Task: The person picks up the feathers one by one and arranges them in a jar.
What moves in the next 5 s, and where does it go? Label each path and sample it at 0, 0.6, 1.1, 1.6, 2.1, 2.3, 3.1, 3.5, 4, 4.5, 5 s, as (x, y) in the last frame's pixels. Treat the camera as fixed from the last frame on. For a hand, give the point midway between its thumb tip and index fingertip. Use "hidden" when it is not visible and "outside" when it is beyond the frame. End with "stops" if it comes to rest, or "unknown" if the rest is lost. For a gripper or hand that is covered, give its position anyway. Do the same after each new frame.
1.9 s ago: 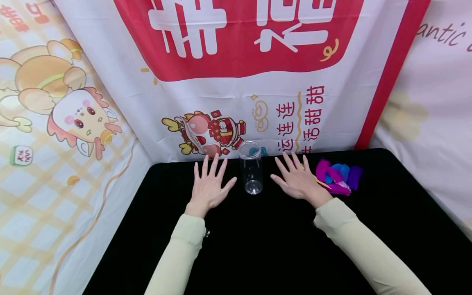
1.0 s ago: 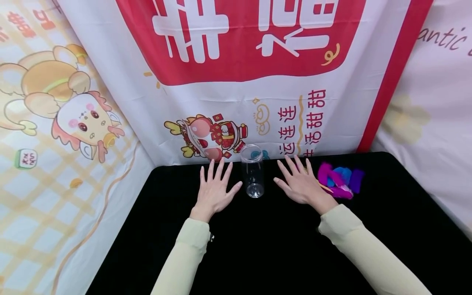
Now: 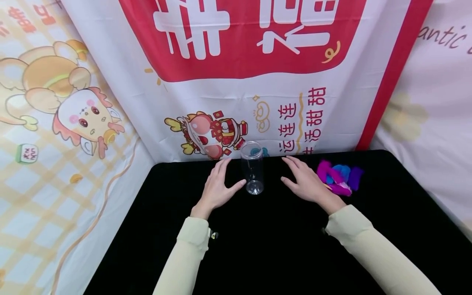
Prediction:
magenta feather: hidden (303, 174) (303, 174) (303, 174) (302, 175) (302, 174) (300, 176) (296, 174) (294, 171) (294, 170) (293, 167)
left hand: (234, 169) (236, 163) (237, 158) (241, 153) (245, 152) (246, 152) (249, 151) stops
right hand: (278, 168) (294, 167) (304, 168) (301, 168) (298, 170) (297, 171) (294, 173) (292, 172) (291, 171) (290, 169) (289, 166)

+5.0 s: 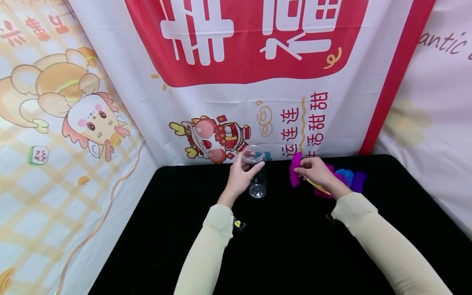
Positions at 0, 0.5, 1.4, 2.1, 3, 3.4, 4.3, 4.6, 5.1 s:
magenta feather: (295, 170) (294, 167) (291, 163) (288, 159) (284, 151) (284, 146) (276, 136) (274, 134) (272, 132)
right hand: (292, 170) (291, 168) (288, 164) (285, 160) (281, 153) (280, 148) (271, 138) (268, 136) (268, 134)

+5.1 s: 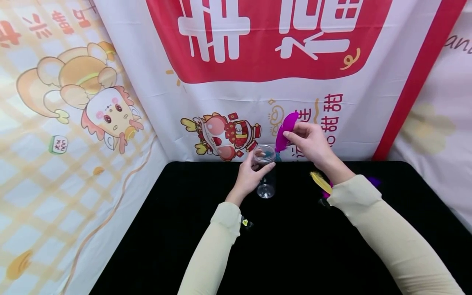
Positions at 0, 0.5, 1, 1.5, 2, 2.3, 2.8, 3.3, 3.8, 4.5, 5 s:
magenta feather: (285, 132) (279, 130) (273, 134) (272, 137) (270, 139) (268, 142) (267, 186) stops
right hand: (281, 134) (275, 132) (269, 135) (267, 137) (265, 141) (264, 143) (264, 143) (266, 144) (272, 148) (287, 155) (296, 162)

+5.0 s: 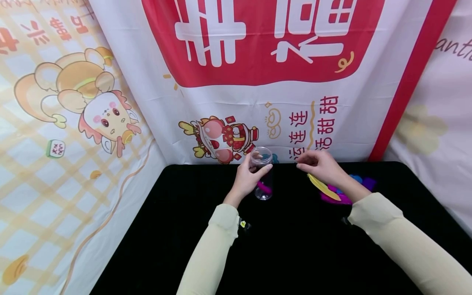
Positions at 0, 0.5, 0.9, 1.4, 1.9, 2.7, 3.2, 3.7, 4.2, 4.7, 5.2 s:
right hand: (293, 163) (299, 166) (304, 168) (308, 170) (313, 173) (315, 177) (315, 178) (314, 181) (312, 182) stops

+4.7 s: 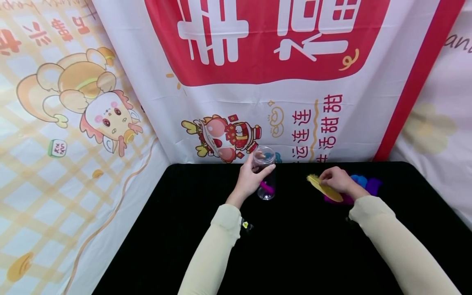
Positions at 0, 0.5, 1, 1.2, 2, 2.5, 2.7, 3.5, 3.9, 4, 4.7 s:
yellow feather: (324, 188) (324, 188) (323, 189) (323, 188) (321, 189) (319, 187) (319, 187) (315, 183) stops
right hand: (316, 182) (313, 183) (313, 183) (313, 183) (313, 182) (312, 180) (312, 179) (309, 174) stops

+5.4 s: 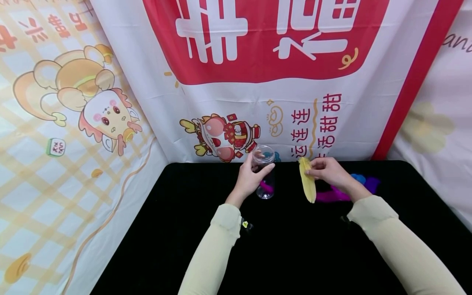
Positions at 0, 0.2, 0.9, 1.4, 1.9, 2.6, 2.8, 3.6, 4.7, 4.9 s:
yellow feather: (308, 180) (305, 179) (301, 176) (300, 175) (300, 173) (300, 170) (300, 170) (301, 167) (301, 159) (301, 158)
right hand: (302, 171) (300, 169) (296, 166) (294, 166) (294, 164) (295, 161) (295, 161) (296, 158) (299, 151) (299, 150)

